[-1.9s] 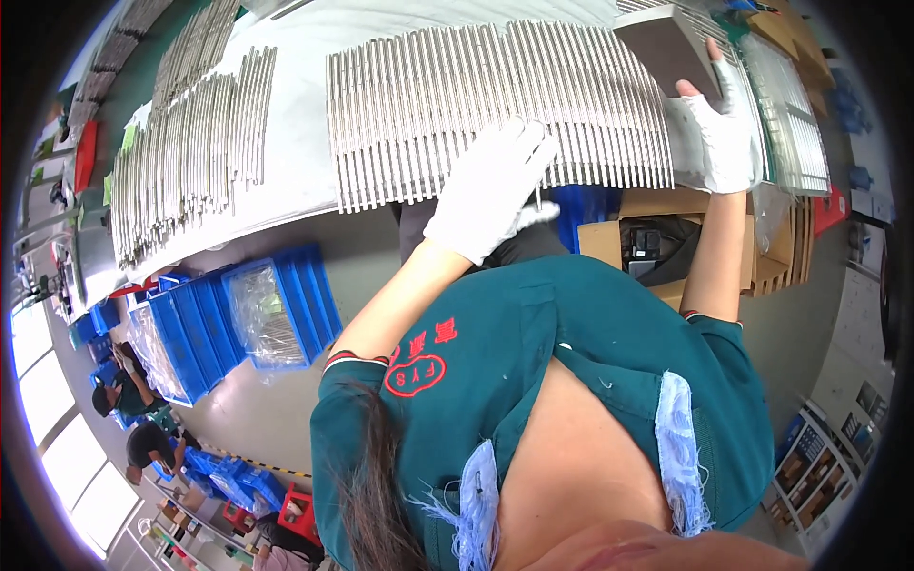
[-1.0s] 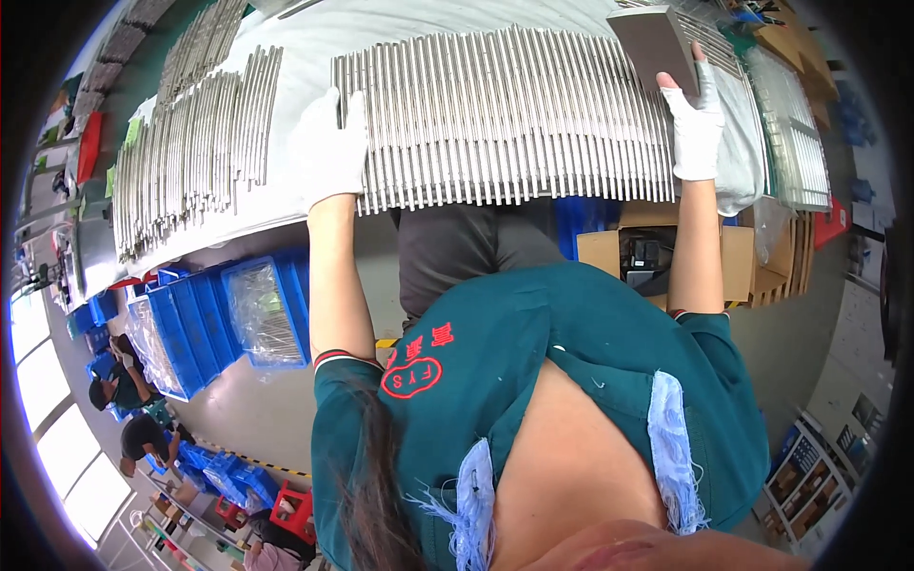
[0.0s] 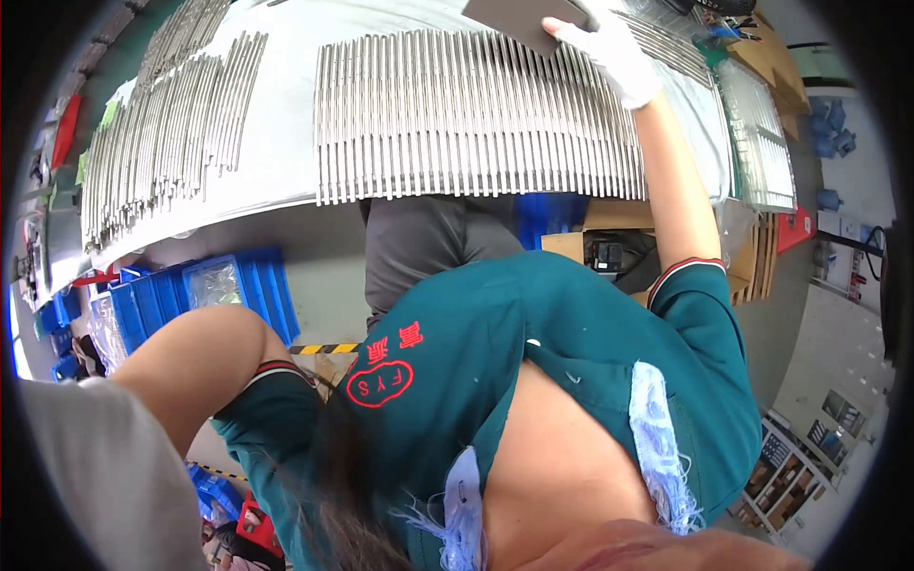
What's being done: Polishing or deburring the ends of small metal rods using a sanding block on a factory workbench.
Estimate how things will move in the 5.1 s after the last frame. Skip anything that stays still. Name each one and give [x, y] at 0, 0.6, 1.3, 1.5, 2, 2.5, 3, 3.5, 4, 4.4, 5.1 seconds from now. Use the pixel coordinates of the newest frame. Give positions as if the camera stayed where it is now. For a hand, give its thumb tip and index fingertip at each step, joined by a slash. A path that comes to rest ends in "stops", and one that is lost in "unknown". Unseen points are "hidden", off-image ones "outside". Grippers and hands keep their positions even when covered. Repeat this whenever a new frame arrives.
dark sanding block: [521, 19] [586, 56] [584, 93] [589, 98] [541, 128] [558, 125] [726, 105] [705, 96] [684, 79] [673, 74] [455, 53]
right hand: [544, 30]/outside [600, 85]/[618, 36] [591, 125]/[607, 77] [604, 126]/[618, 81] [580, 146]/[551, 102] [594, 143]/[571, 100] [721, 130]/[751, 115] [698, 119]/[722, 106] [680, 98]/[706, 87] [671, 91]/[697, 80] [478, 79]/[478, 23]

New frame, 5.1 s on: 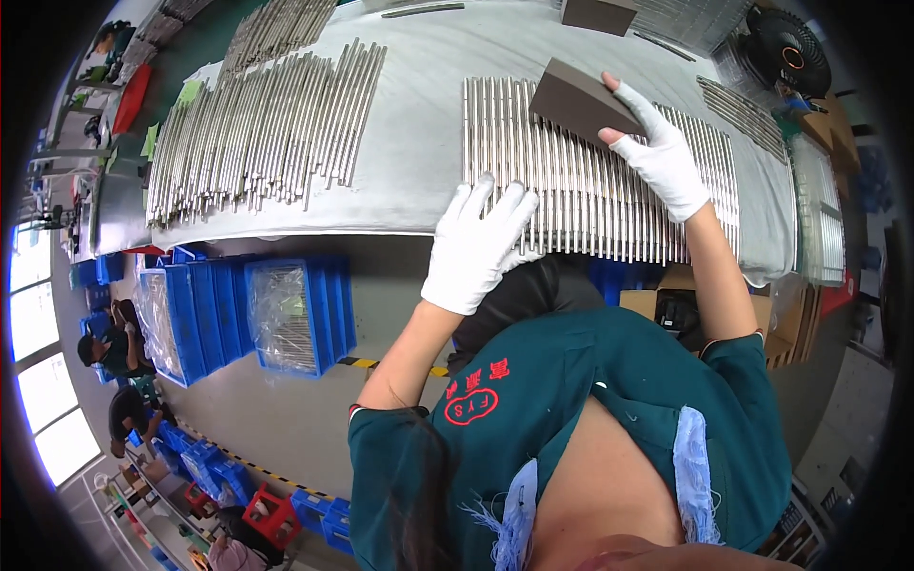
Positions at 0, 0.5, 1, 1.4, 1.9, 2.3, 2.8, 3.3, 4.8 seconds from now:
dark sanding block: [580, 103] [511, 127] [574, 130] [599, 131] [522, 130] [523, 132] [625, 139] [623, 136] [655, 133]
left hand: [526, 254]/[532, 192] [546, 262]/[535, 201] [551, 263]/[540, 203] [551, 262]/[539, 202] [550, 263]/[541, 204] [547, 263]/[542, 205] [544, 273]/[524, 180] [532, 270]/[524, 185] [537, 288]/[519, 200]
right hand: [600, 133]/[602, 77] [548, 152]/[516, 103] [604, 145]/[579, 99] [624, 149]/[601, 100] [563, 145]/[528, 103] [565, 148]/[529, 106] [644, 170]/[651, 121] [639, 168]/[645, 118] [662, 160]/[687, 122]

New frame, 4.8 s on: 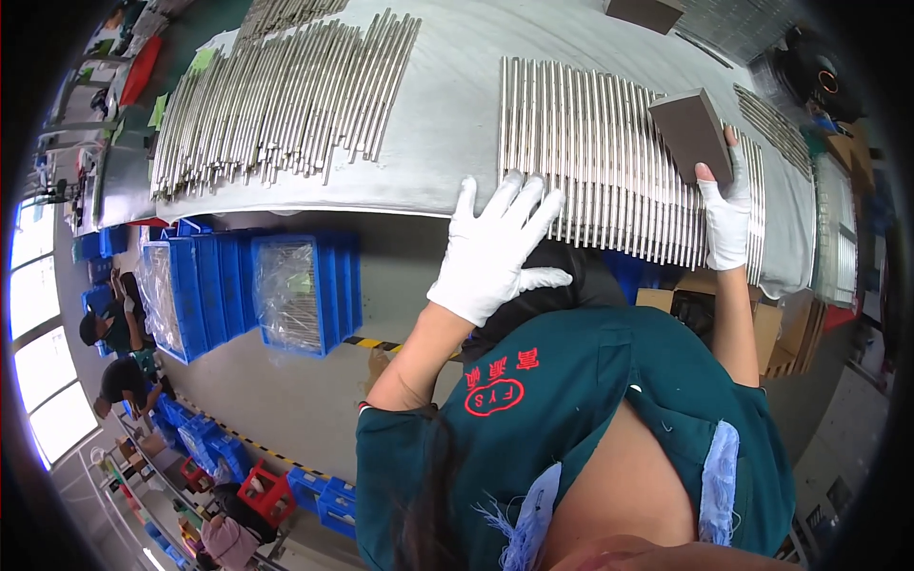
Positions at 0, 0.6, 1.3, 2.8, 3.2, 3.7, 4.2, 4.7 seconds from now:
dark sanding block: [691, 136] [689, 135] [686, 134] [787, 160] [778, 141] [774, 131] [776, 140] [781, 144]
long row of metal rods: [636, 161] [662, 164] [662, 164] [662, 164] [662, 164] [662, 164] [651, 142] [650, 143]
single metal rod: hidden hidden hidden [628, 126] [608, 112] hidden hidden hidden
small bunch of metal rods: [520, 143] [498, 139] [475, 133] hidden hidden hidden hidden hidden
left hand: [565, 281]/[553, 189] [543, 273]/[518, 185] [517, 262]/[479, 178] [589, 127]/[594, 106] [619, 124]/[599, 101] [580, 89]/[569, 76] [470, 79]/[461, 68] [522, 67]/[497, 67]

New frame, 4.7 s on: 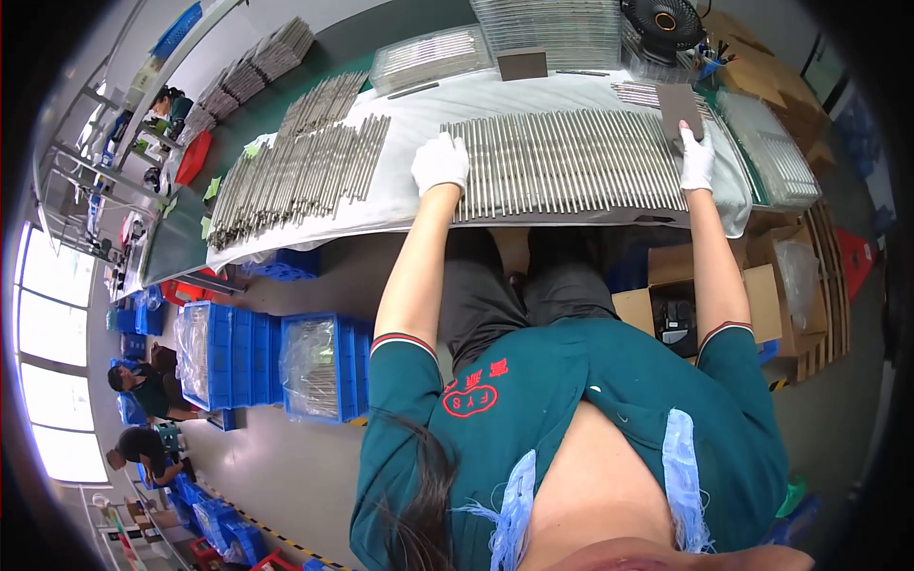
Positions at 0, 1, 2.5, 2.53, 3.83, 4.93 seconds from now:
dark sanding block: [680, 111] [696, 115] [431, 114] [429, 116] [474, 147] [681, 92]
long row of metal rods: [568, 163] [556, 173] [564, 172] [565, 172] [554, 169] [540, 161]
left hand: [458, 138]/[445, 145] [359, 160]/[373, 153] [508, 248]/[471, 184] [508, 247]/[472, 183] [527, 246]/[493, 183] [517, 260]/[496, 195]
right hand: [680, 119]/[693, 114] [700, 133]/[703, 126] [444, 99]/[434, 110] [444, 103]/[436, 109] [501, 152]/[470, 131] [684, 104]/[697, 95]

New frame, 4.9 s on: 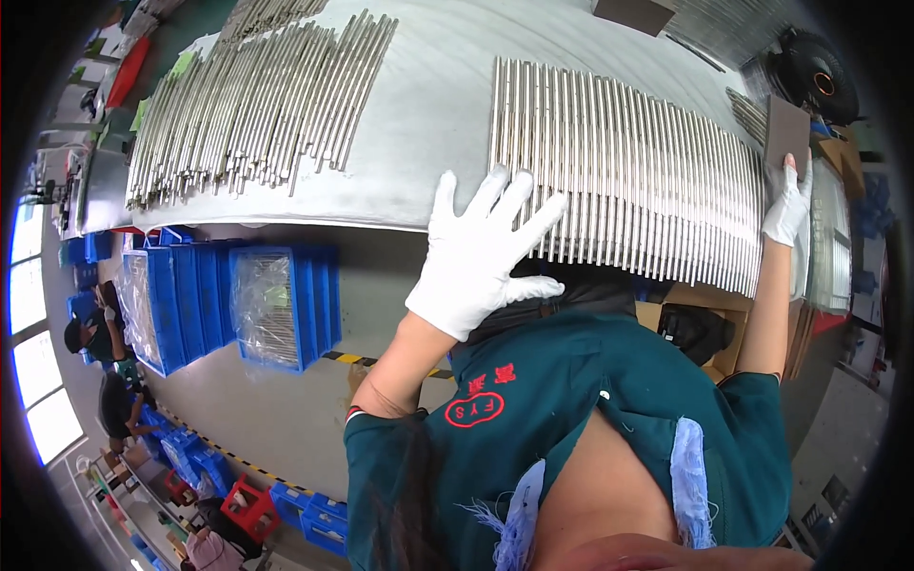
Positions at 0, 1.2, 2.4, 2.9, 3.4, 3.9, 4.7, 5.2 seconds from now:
long row of metal rods: [631, 171] [674, 191] stops
small bunch of metal rods: [511, 147] [475, 144] [443, 147] [443, 147] [443, 147] [443, 147] [461, 148] [463, 147]
small bunch of metal rods: hidden [555, 159] [555, 159] [542, 155] [529, 152] [550, 158] [512, 150] [514, 151]
left hand: [557, 292]/[553, 194] [504, 285]/[484, 187] [560, 294]/[544, 185] unknown
right hand: [787, 155]/[798, 149] [792, 168]/[784, 155] stops

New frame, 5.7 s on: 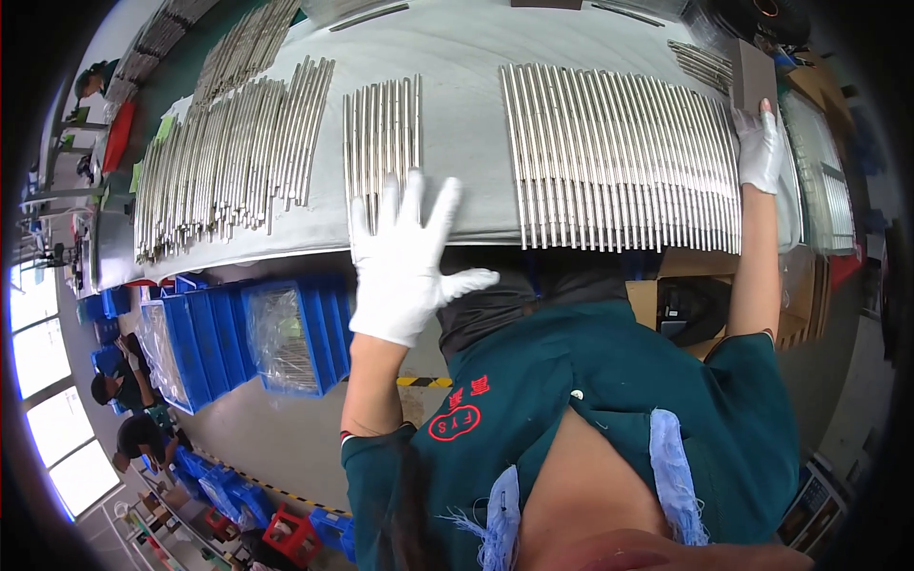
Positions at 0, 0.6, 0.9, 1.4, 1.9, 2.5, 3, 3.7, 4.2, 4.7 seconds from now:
small bunch of metal rods: [531, 154] [516, 146] [504, 149] [514, 148] [446, 159] stops
small bunch of metal rods: hidden hidden hidden hidden [558, 147] [538, 148] [558, 148] [555, 148] [535, 145] [515, 142]
left hand: [491, 278]/[449, 180] [562, 294]/[566, 192] [546, 292]/[533, 190] [556, 293]/[551, 191] [603, 288]/[624, 193] [562, 289]/[566, 191] [606, 297]/[627, 203] [587, 293]/[604, 193] unknown
right hand: [760, 102]/[753, 93] [752, 99]/[768, 88] [755, 100]/[769, 89] [766, 103]/[785, 98] [755, 103]/[775, 92] stops

